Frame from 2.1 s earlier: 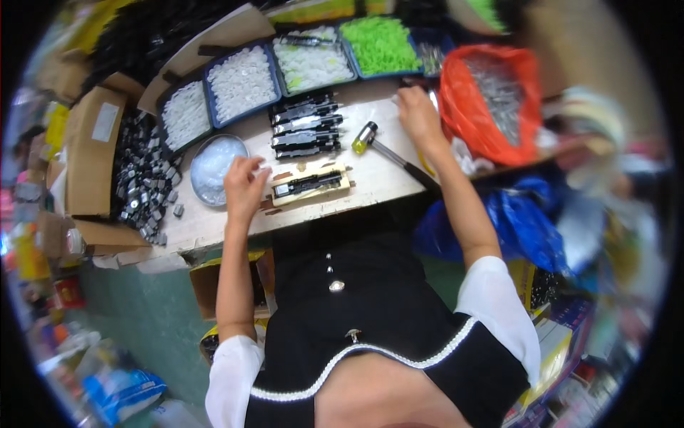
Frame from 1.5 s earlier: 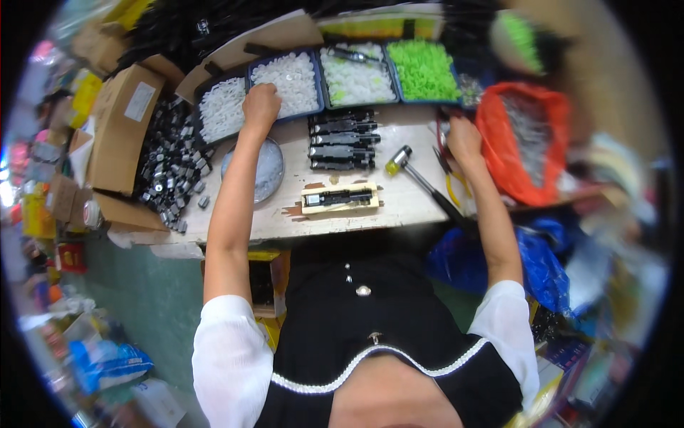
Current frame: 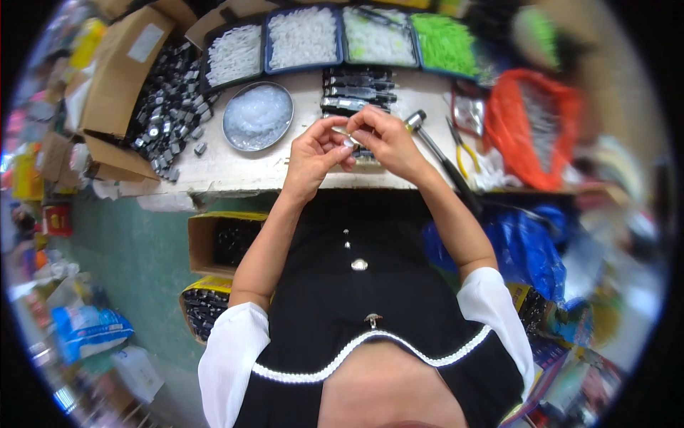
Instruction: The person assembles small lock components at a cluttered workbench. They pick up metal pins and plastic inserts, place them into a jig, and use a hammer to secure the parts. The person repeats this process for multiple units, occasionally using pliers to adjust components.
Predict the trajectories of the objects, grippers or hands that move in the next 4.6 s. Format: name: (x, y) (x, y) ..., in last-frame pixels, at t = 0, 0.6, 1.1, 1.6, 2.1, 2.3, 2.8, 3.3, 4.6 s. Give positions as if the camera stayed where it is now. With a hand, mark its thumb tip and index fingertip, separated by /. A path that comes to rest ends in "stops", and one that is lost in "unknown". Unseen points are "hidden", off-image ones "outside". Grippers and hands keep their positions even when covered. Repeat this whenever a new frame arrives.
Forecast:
small pale green-white plastic insert: hidden hidden hidden hidden hidden hidden hidden (380, 96) (338, 150)
left hand: (349, 147)/(347, 123) (346, 151)/(342, 126) (338, 147)/(340, 135) (324, 146)/(324, 136) (337, 150)/(332, 140) (361, 96)/(355, 89) (356, 44)/(359, 40) (376, 97)/(377, 90) (333, 157)/(334, 144)
right hand: (355, 135)/(355, 131) (351, 142)/(350, 140) (344, 142)/(345, 138) (342, 147)/(343, 143) (400, 115)/(399, 106) (478, 109)/(477, 106) (472, 112)/(469, 112) (425, 101)/(421, 99) (353, 154)/(352, 148)

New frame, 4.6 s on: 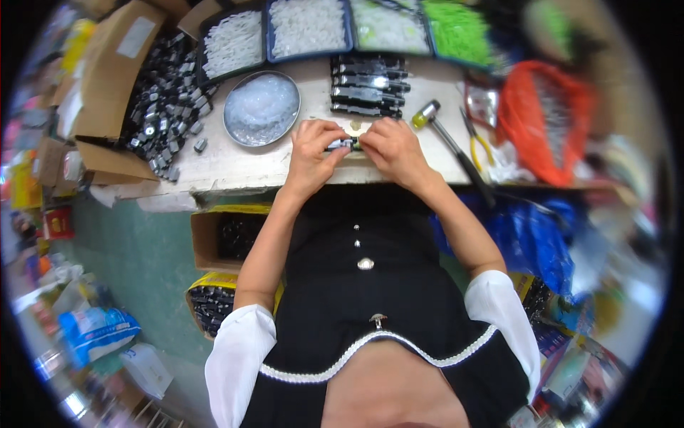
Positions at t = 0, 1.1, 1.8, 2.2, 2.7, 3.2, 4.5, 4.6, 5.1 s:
small green plastic insert: hidden hidden hidden (409, 73) (374, 125) (373, 129) (358, 143) stops
left hand: (344, 150)/(345, 136) (452, 52)/(447, 40) (442, 31)/(442, 26) (401, 75)/(407, 65) (367, 129)/(366, 121) (366, 134)/(367, 125) (354, 150)/(352, 144) stops
right hand: (365, 147)/(364, 141) (465, 115)/(469, 111) (472, 99)/(471, 98) (479, 95)/(477, 89) (387, 103)/(381, 99) (379, 105)/(375, 103) (365, 145)/(368, 141) (365, 145)/(367, 139) (382, 128)/(381, 125)

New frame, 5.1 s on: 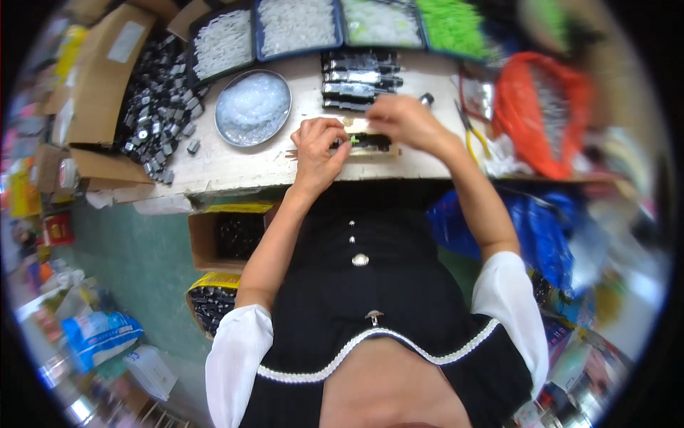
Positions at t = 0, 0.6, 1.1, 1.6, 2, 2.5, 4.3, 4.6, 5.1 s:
flat silver metal strip: hidden hidden hidden hidden hidden hidden (356, 133) (371, 135) (371, 140)
tiny white plastic peg: hidden hidden hidden (209, 41) (223, 110) (240, 120) hidden hidden hidden
left hand: (347, 146)/(346, 138) (355, 147)/(355, 139) (232, 59)/(232, 50) (216, 40)/(214, 38) (226, 114)/(222, 108) (240, 127)/(239, 124) (336, 138)/(339, 130) (335, 141)/(337, 124) (350, 147)/(346, 129)
right hand: (374, 124)/(374, 121) (550, 111)/(556, 101) (538, 103)/(542, 95) (546, 127)/(543, 116) (548, 124)/(544, 112) (545, 112)/(543, 108) (360, 138)/(355, 130) (381, 138)/(378, 137) (386, 142)/(386, 143)

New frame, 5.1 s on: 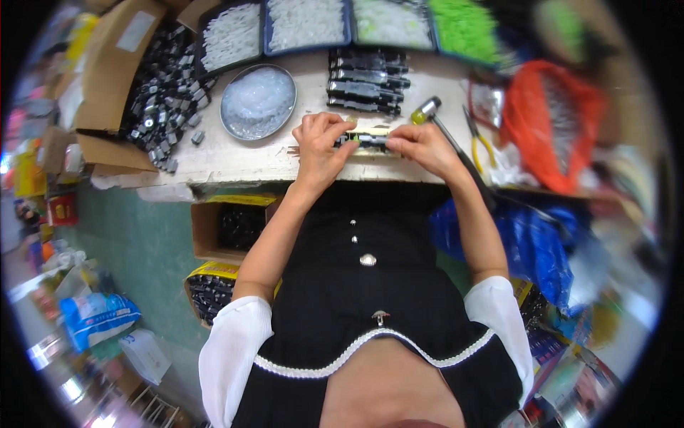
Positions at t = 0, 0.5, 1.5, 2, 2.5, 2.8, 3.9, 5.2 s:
yellow-faced mallet with black handle: (452, 143) (452, 143) (452, 143) (452, 143) (452, 143) (452, 143) (452, 143) (430, 151)
long black housing cover: outside outside outside outside outside (399, 45) (345, 138) (363, 140)
left hand: (354, 146)/(351, 127) (354, 147)/(351, 128) (353, 146)/(351, 145) (353, 149)/(353, 146) (354, 149)/(352, 147) (356, 147)/(352, 133) (328, 148)/(325, 117) (321, 147)/(358, 143)
right hand: (389, 143)/(390, 144) (383, 144)/(389, 143) (380, 140)/(399, 138) (386, 88)/(397, 85) outside (396, 59)/(403, 38) (345, 149)/(341, 130) (421, 148)/(420, 137)

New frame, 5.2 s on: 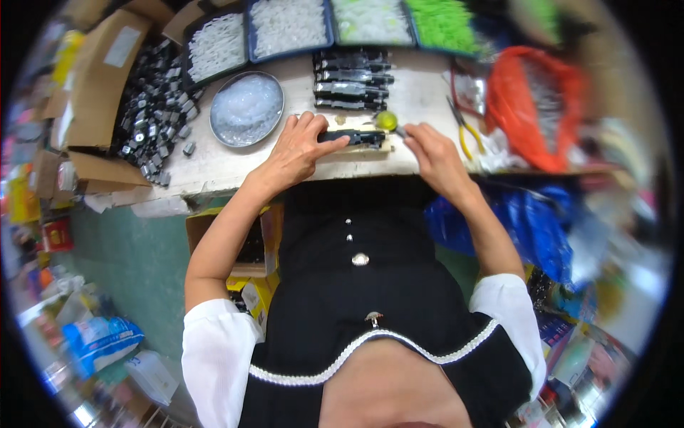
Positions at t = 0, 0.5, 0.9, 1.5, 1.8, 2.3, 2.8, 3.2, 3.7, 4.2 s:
yellow-faced mallet with black handle: (419, 142) (407, 147) (407, 151) (417, 143) (419, 143) (408, 149) (406, 151) (417, 138) (424, 146) (422, 145)
left hand: (312, 148)/(348, 141) (316, 145)/(347, 142) (318, 143)/(348, 142) (317, 142)/(347, 141) (316, 143)/(346, 142) (318, 143)/(348, 143) stops
right hand: (410, 141)/(408, 130) (393, 145)/(396, 137) (391, 146)/(394, 137) (399, 138)/(401, 130) (403, 136)/(405, 126) (392, 145)/(392, 132) (388, 146)/(395, 141) (402, 132)/(402, 124) (405, 140)/(407, 132) (406, 137)/(408, 130)

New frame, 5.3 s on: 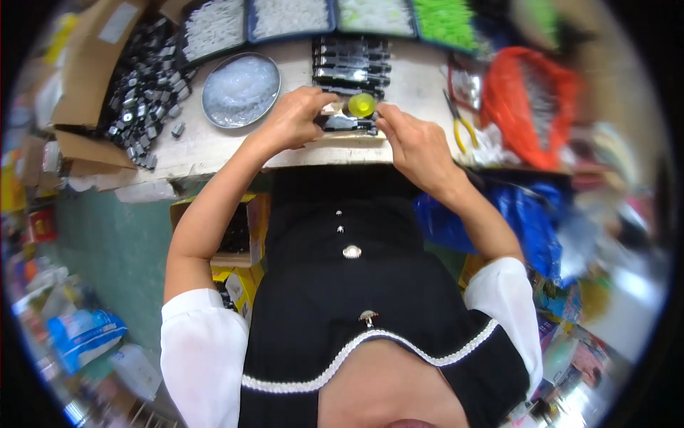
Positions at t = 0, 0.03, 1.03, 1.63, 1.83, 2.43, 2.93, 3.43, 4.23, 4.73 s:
yellow-faced mallet with black handle: (402, 129) (403, 128) (368, 129) (357, 134) (368, 145) (397, 107) (421, 109) (407, 139) (405, 128) (409, 135)
left hand: (315, 126)/(337, 102) (316, 124)/(336, 98) (308, 131)/(306, 92) (290, 151)/(274, 119) (288, 152)/(274, 122) (316, 156)/(320, 142) (367, 162)/(372, 137) (380, 158)/(382, 124) stops
right hand: (381, 123)/(386, 117) (381, 121)/(386, 116) (340, 121)/(339, 114) (342, 134)/(334, 126) (349, 142)/(344, 134) (373, 98)/(376, 100) (399, 97)/(397, 95) (386, 129)/(388, 126) (385, 128)/(395, 123) (387, 129)/(397, 126)

